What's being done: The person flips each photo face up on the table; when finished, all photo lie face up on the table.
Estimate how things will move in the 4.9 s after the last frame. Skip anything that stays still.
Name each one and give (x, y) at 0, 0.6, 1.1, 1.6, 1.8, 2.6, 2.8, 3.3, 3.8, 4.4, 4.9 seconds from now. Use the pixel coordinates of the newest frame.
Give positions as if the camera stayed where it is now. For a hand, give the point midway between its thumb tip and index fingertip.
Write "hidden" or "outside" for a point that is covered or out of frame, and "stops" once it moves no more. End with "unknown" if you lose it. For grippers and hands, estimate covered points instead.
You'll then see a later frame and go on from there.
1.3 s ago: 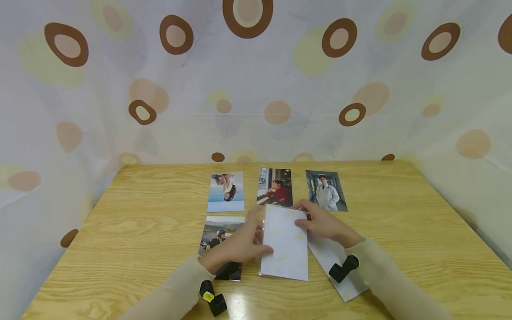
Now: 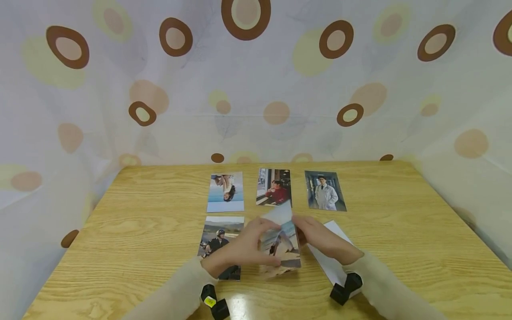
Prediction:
beach photo with white back: (280, 237) (278, 247) stops
left hand: (286, 239) (281, 256) (281, 257) (303, 246) (317, 250) (331, 266) stops
right hand: (294, 223) (299, 223) (312, 228) (328, 232) (334, 238) (335, 244) (332, 248) (337, 243) stops

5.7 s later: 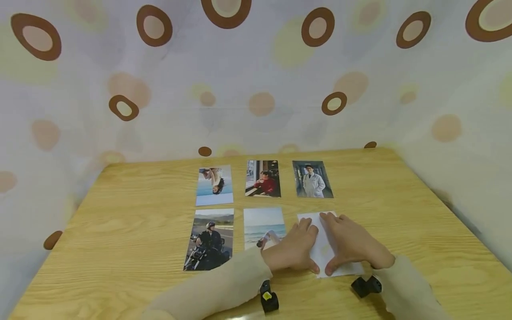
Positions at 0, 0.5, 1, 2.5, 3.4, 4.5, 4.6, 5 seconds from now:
left hand: (319, 247) (320, 251) (322, 250) (322, 249) (321, 249) (332, 214) (335, 218) (335, 246)
right hand: (324, 240) (323, 239) (326, 228) (324, 227) (326, 224) (327, 198) (327, 195) (329, 202)

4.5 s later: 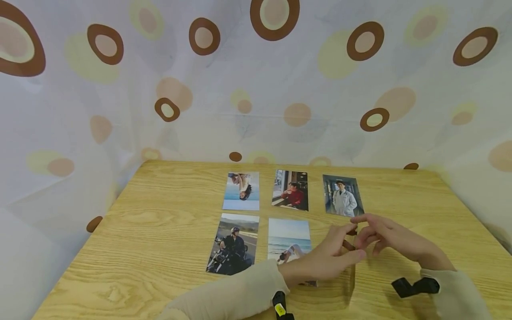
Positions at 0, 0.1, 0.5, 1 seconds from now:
autumn portrait photo with white back: (353, 258) (363, 259) (363, 259) hidden
left hand: (363, 235) (366, 240) (364, 271) unknown

